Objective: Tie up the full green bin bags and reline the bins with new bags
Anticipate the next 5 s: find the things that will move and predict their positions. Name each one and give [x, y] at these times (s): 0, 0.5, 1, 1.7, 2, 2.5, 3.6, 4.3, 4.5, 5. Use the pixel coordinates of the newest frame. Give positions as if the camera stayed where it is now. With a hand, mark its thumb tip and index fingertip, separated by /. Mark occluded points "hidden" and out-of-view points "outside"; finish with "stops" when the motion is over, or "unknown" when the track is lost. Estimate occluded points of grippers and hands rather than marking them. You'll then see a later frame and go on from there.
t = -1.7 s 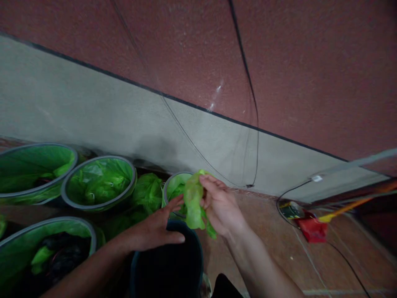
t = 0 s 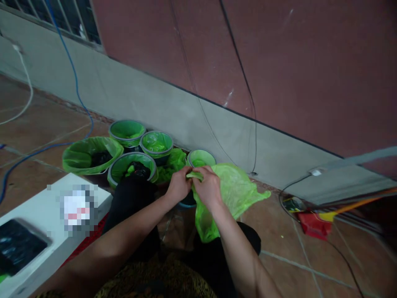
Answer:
green plastic bin bag: [226, 195] [201, 183] [199, 199] [186, 216] [191, 203] [190, 209] [190, 203] [186, 197] [182, 196] [186, 194]
left hand: [191, 181]/[197, 171] [165, 170]/[168, 165] [157, 165]/[158, 163] [186, 179]/[189, 177] [173, 173]/[176, 173] [176, 170]/[177, 172] [180, 180]/[183, 178] [167, 171]/[170, 168] [172, 172]/[176, 168] [165, 161]/[168, 157]
right hand: [197, 177]/[191, 171] [224, 182]/[216, 182] [254, 189]/[247, 183] [197, 178]/[192, 176] [225, 182]/[219, 176] unknown

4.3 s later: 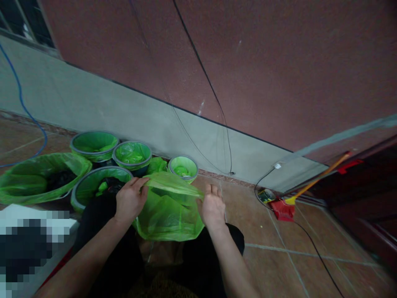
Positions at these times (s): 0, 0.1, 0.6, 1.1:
green plastic bin bag: [169, 209] [163, 208] [168, 205] [169, 193]
left hand: [145, 184]/[149, 180] [151, 185]/[155, 179] [142, 174]/[146, 169] [130, 172]/[135, 168]
right hand: [200, 197]/[203, 186] [179, 201]/[184, 181] [208, 179]/[202, 173] [216, 198]/[212, 197]

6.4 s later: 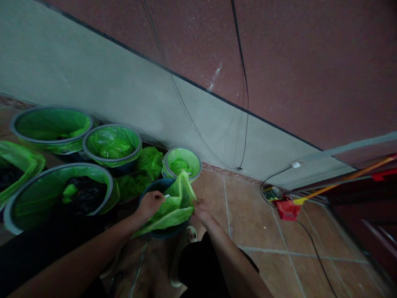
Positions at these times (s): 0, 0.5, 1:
green plastic bin bag: [171, 209] [166, 212] [161, 215]

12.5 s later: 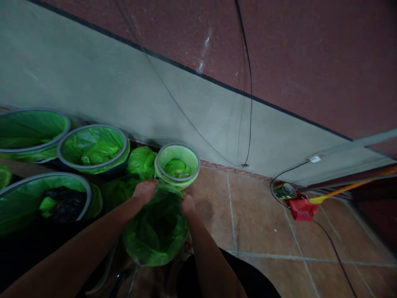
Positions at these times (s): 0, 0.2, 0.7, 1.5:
green plastic bin bag: [156, 225] [157, 226] [146, 228] [144, 231]
dark blue bin: [156, 228] [157, 228] [146, 230] [144, 234]
left hand: [155, 190]/[155, 188] [151, 193]/[152, 183] [146, 191]/[148, 186] [138, 199]/[143, 201]
right hand: [180, 199]/[178, 196] [182, 202]/[181, 201] [177, 210]/[187, 203] [173, 207]/[170, 204]

